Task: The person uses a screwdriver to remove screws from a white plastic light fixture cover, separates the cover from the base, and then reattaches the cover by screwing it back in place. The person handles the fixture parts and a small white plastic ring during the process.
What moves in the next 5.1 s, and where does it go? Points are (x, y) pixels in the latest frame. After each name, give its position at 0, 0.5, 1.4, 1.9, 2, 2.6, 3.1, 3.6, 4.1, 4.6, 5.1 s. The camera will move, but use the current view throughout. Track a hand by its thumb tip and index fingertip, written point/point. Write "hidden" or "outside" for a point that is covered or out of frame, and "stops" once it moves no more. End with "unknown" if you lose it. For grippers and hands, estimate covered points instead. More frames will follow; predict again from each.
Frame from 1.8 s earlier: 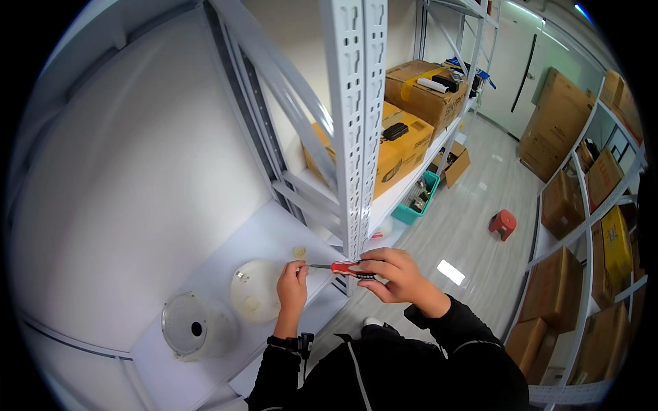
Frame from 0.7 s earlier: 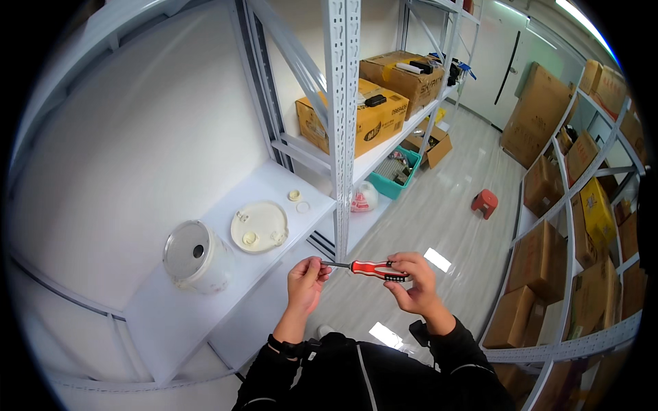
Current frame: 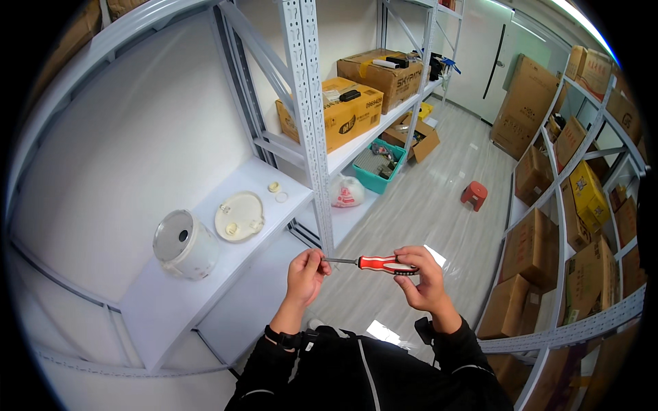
red and white handled screwdriver: (371, 263) (378, 263) (306, 232) (269, 208) (265, 208) (263, 204) (260, 205) (263, 208) (262, 207) (259, 207) (252, 203)
left hand: (315, 253)/(322, 256) (326, 254)/(329, 257) (262, 235)/(264, 231) (261, 235)/(257, 236) (265, 237)/(261, 239) (273, 238)/(267, 242) stops
right hand: (395, 276)/(399, 258) (402, 276)/(403, 258) (324, 238)/(326, 223) (279, 214)/(280, 201) (275, 213)/(275, 200) (274, 207)/(269, 195) (271, 208)/(265, 196) (267, 206)/(273, 194) (263, 210)/(270, 196) (260, 210)/(267, 197) (250, 205)/(256, 190)

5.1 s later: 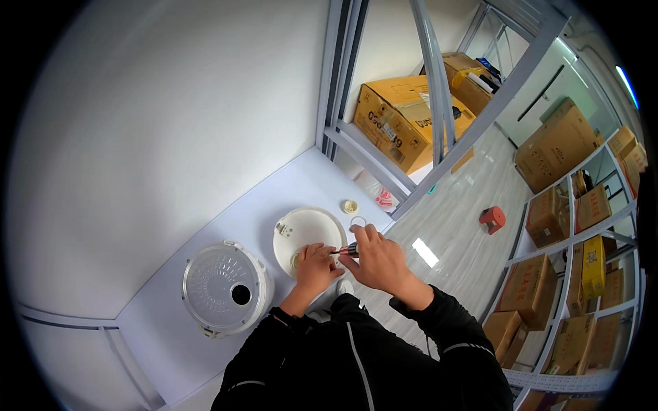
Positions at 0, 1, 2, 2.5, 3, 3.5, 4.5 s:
red and white handled screwdriver: (347, 250) (347, 249) (347, 249) (347, 248) (344, 251) (345, 247) (388, 257)
left hand: (340, 272)/(331, 272) (340, 273)/(331, 272) (340, 273)/(331, 271) (340, 272)/(332, 271) (339, 273)/(331, 271) (341, 272)/(331, 271) (325, 252)/(324, 254)
right hand: (343, 250)/(356, 232) (348, 255)/(355, 231) (343, 257)/(351, 230) (345, 256)/(355, 230) (339, 254)/(348, 231) (343, 252)/(351, 233) (399, 267)/(412, 253)

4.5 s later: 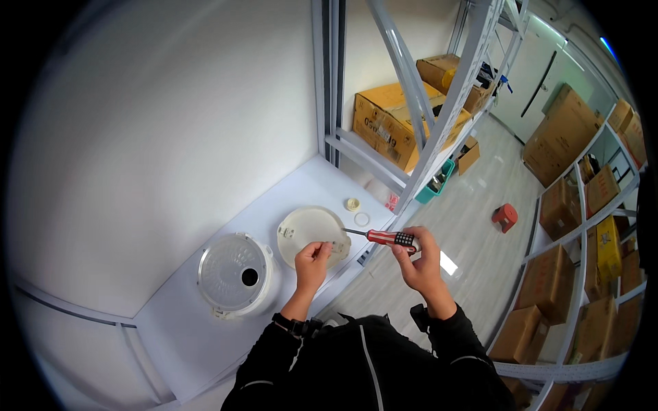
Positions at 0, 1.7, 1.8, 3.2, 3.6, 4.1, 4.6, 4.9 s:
red and white handled screwdriver: (381, 237) (482, 328) (482, 328) (421, 277) (370, 251) (351, 243) (345, 241) (344, 239)
left hand: (329, 244)/(329, 247) (427, 322)/(432, 318) (427, 322)/(431, 318) (354, 279)/(339, 259) (342, 260)/(331, 238) (347, 263)/(336, 242) stops
right hand: (393, 246)/(404, 232) (501, 340)/(517, 326) (501, 340)/(517, 326) (434, 285)/(440, 267) (383, 264)/(383, 244) (362, 252)/(359, 236) (352, 249)/(350, 232) (352, 246)/(350, 230)

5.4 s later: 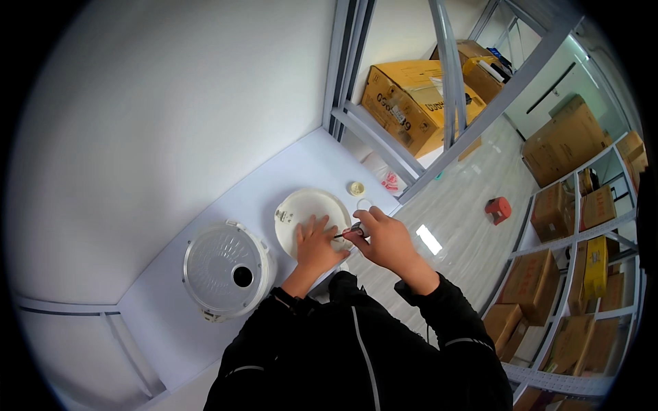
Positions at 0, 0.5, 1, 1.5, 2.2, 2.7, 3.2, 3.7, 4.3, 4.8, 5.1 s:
red and white handled screwdriver: (352, 231) (347, 227) (347, 226) (347, 228) (348, 225) (347, 227) (346, 230) (346, 229) (346, 230) (383, 217) (427, 230)
left hand: (347, 254)/(336, 230) (346, 253)/(337, 231) (345, 253)/(337, 232) (345, 252)/(335, 234) (346, 253)/(336, 233) (345, 253)/(337, 232) (345, 254)/(337, 232) (345, 254)/(336, 232) (344, 255)/(336, 231) (331, 254)/(330, 230) (328, 251)/(335, 235)
right hand: (351, 235)/(359, 217) (348, 229)/(360, 210) (349, 233)/(361, 216) (342, 229)/(356, 213) (345, 229)/(356, 213) (345, 230)/(356, 213) (340, 232)/(350, 215) (347, 231)/(352, 214) (344, 236)/(346, 216) (380, 219)/(396, 199) (419, 229)/(441, 217)

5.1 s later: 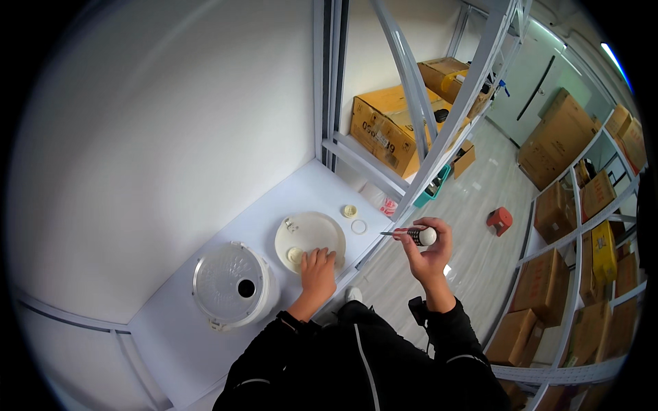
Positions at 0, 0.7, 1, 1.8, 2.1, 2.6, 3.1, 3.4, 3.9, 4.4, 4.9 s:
red and white handled screwdriver: (410, 235) (443, 258) (453, 270) (451, 297) (436, 297) (389, 311) (329, 277) (297, 270) (274, 261) stops
round white plastic cover: (309, 244) (321, 241) (392, 233) (430, 271) (412, 275) (339, 297) (259, 297) (235, 281) (226, 272) stops
left hand: (327, 271)/(333, 255) (337, 264)/(340, 262) (398, 280)/(399, 290) (419, 314)/(416, 321) (412, 331)/(397, 320) (363, 339)/(338, 324) (246, 338)/(231, 321) (212, 313)/(213, 304) (203, 296)/(204, 292) stops
right hand: (403, 235)/(421, 222) (429, 259)/(438, 252) (439, 274)/(439, 266) (437, 310)/(429, 286) (421, 311)/(415, 290) (374, 325)/(368, 304) (307, 290)/(305, 251) (273, 284)/(274, 247) (253, 272)/(259, 237) (254, 277)/(264, 238) (253, 280)/(262, 240)

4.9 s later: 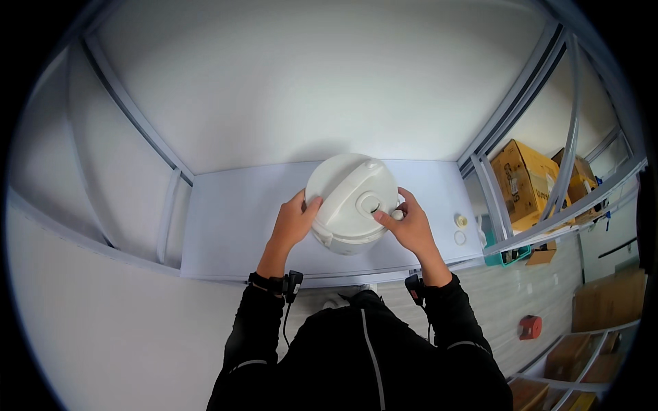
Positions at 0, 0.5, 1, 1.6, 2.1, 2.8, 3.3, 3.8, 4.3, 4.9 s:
red and white handled screwdriver: (397, 215) (398, 223) (408, 208) (404, 212) (445, 227) (488, 245) (451, 246) (460, 247) (487, 254) (499, 242)
round white plastic cover: (352, 197) (354, 201) (353, 202) (353, 199) (424, 232) (435, 221) (428, 222) stops
thin white ring: (460, 237) (460, 237) (460, 237) (460, 237) (460, 237) (460, 237) (459, 238) (458, 238) (484, 242) (492, 234)
small cream plastic cap: (461, 221) (461, 221) (461, 221) (461, 221) (461, 221) (461, 221) (461, 221) (461, 221) (454, 222) (475, 228)
left hand: (319, 198)/(315, 192) (323, 202)/(317, 194) (314, 195)/(305, 187) (328, 211)/(305, 183) (387, 257)/(401, 233) (421, 251)/(430, 245) (422, 252)/(429, 243) (451, 239)/(454, 226) (449, 231)/(447, 215) (471, 239)/(467, 222)
right hand: (375, 215)/(397, 191) (378, 222)/(399, 196) (389, 202)/(399, 189) (387, 205)/(393, 194) (446, 220)/(447, 210) (480, 229)/(478, 231) (448, 249)/(450, 242) (455, 250)/(456, 246) (479, 252)/(481, 250) (487, 240)/(490, 236)

